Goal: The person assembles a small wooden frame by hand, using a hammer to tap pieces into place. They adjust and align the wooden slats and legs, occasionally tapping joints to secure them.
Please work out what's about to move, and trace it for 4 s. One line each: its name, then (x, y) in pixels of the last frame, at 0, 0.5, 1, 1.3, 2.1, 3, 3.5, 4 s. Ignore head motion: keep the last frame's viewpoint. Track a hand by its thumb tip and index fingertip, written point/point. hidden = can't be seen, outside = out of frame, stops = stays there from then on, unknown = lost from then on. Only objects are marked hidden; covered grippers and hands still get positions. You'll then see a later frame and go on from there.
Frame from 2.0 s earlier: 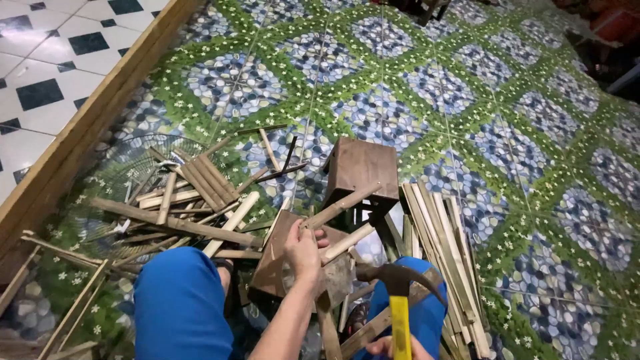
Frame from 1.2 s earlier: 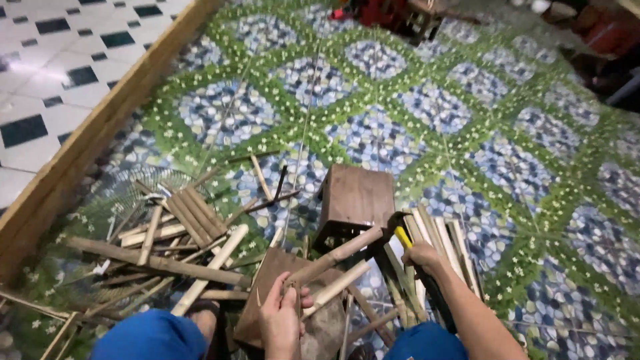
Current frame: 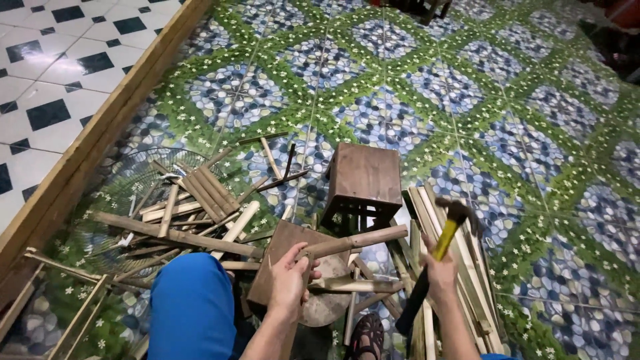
claw hammer with yellow and black handle: (438, 252) (414, 241) (418, 246) (419, 241) (375, 263) (372, 233) (330, 235) (331, 239)
small wooden frame: (325, 280) (327, 284) (330, 290) (332, 290) (327, 295) (334, 295) stops
left hand: (303, 261)/(304, 243) (303, 258)/(304, 240) (310, 261)/(310, 243) (308, 260)/(307, 242) (312, 261)/(311, 244) (313, 266)/(312, 250) (320, 266)/(318, 252) (318, 271)/(311, 257)
right hand: (424, 259)/(428, 251) (399, 250)/(399, 246) (406, 256)/(404, 250) (407, 253)/(404, 244) (372, 279)/(368, 264) (363, 249)/(370, 237) (328, 253)/(332, 251) (333, 257)/(335, 251)

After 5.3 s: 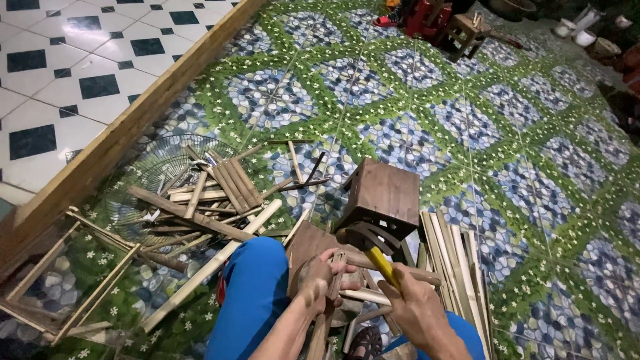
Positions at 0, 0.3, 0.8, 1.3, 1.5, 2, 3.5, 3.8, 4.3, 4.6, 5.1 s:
claw hammer with yellow and black handle: (384, 267) (387, 265) (403, 270) (391, 273) (388, 265) (384, 301) (370, 242) (368, 244) (362, 245) (386, 249) (382, 275)
small wooden frame: (345, 292) (345, 292) (347, 293) (346, 290) (349, 290) (330, 287) (341, 295) stops
left hand: (338, 266)/(338, 249) (341, 263)/(339, 250) (342, 267)/(339, 250) (335, 266)/(338, 249) (333, 268)/(334, 251) (330, 262)/(332, 240) (342, 286)/(342, 264) (348, 274)/(346, 252) (344, 274)/(335, 255) (342, 271)/(339, 255) (340, 278)/(340, 256)
right hand: (384, 286)/(381, 272) (388, 289)/(391, 280) (396, 289)/(397, 270) (391, 292)/(393, 276) (392, 281)/(394, 279) (376, 325)/(367, 309) (360, 254)/(364, 250) (360, 258)/(360, 250) (356, 263)/(357, 258) (379, 260)/(378, 256) (385, 288)/(378, 270)

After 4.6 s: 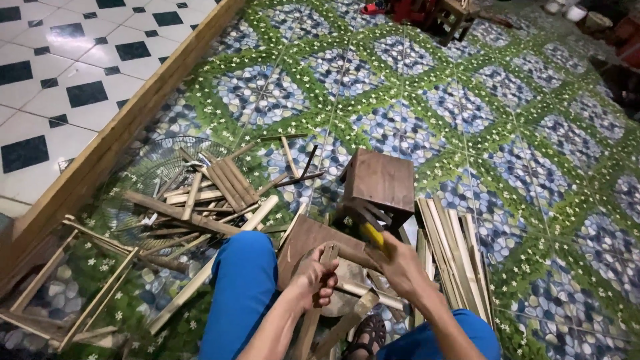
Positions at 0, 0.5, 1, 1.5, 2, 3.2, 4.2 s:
claw hammer with yellow and black handle: (375, 238) (373, 264) (375, 253) (408, 267) (401, 310) hidden hidden
small wooden frame: (338, 284) (339, 284) (338, 282) (330, 281) (329, 273) (364, 249) (374, 252)
left hand: (334, 263)/(331, 247) (333, 270)/(332, 248) (333, 269)/(331, 244) (323, 257)/(317, 240) (321, 249)/(317, 231) (360, 257)/(364, 235) (364, 246)/(376, 237)
right hand: (369, 250)/(369, 246) (376, 277)/(368, 260) (375, 275)/(380, 262) (398, 272)/(396, 275) (394, 316)/(396, 324) (374, 292)/(378, 256) (412, 259)/(394, 239)

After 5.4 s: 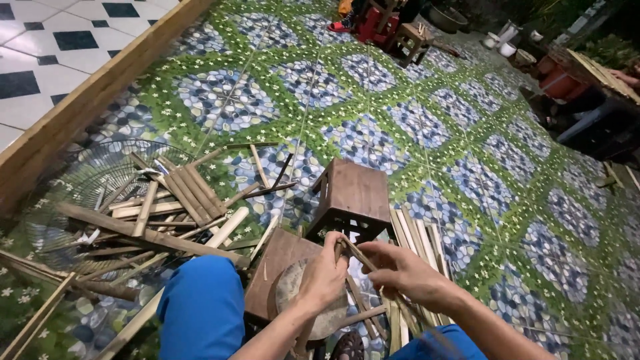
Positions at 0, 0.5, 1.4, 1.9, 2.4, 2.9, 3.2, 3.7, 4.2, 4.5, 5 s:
small wooden frame: (355, 275) (343, 275) (343, 249) (343, 255) (335, 251) (324, 250) (328, 248) (323, 237) (318, 236) stops
left hand: (342, 257)/(346, 240) (337, 239)/(342, 229) (311, 225)/(314, 235) (303, 250)/(307, 226) (295, 230)/(307, 224) (281, 231)/(288, 223) (324, 283)/(310, 267) (306, 287)/(299, 281) (288, 287)/(282, 276) (232, 288)/(237, 269) (306, 221)/(305, 220)
right hand: (367, 277)/(354, 257) (356, 262)/(350, 240) (413, 250)/(408, 241) (414, 241)/(411, 235) (398, 237)/(397, 229) (387, 239)/(388, 232) (387, 240)/(388, 232) (385, 241)/(387, 233) (387, 241)/(390, 233) (391, 241)/(392, 233) (389, 234)/(393, 225)

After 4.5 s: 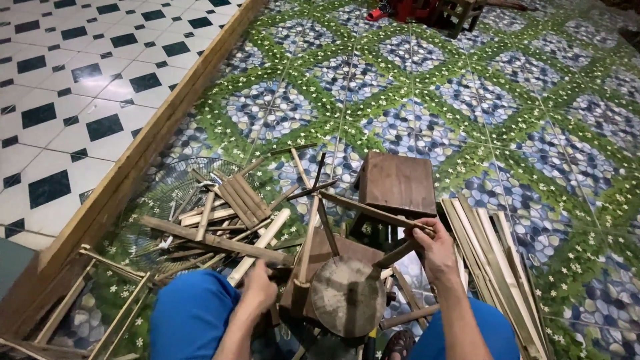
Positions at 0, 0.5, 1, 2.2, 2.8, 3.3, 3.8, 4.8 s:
small wooden frame: (340, 232) (343, 231) (343, 235) (349, 230) (335, 252) (338, 249) (341, 246) (343, 252)
flat brown wooden slat: hidden hidden hidden hidden (346, 263) (346, 263) (343, 271) (313, 243)
left hand: (265, 285)/(270, 268) (329, 219)/(329, 218) (320, 217)/(318, 209) (313, 265)/(315, 237) (302, 277)/(292, 269) (297, 281)/(292, 275) (295, 283)/(291, 276) (293, 281)/(283, 260)
right hand: (417, 232)/(418, 224) (413, 225)/(417, 216) (412, 224)/(414, 215) (409, 224)/(411, 226) (375, 261)/(383, 262) (386, 252)/(390, 255) (349, 270)/(357, 257) (430, 301)/(419, 312)

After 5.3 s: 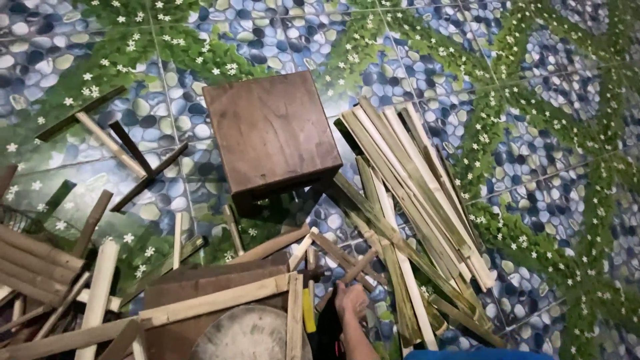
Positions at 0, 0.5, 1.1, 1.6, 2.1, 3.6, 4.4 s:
short brown wooden stick: (349, 277) (348, 247) outside outside outside outside outside
right hand: (340, 282)/(349, 293) (358, 273)/(358, 266) outside outside outside outside outside

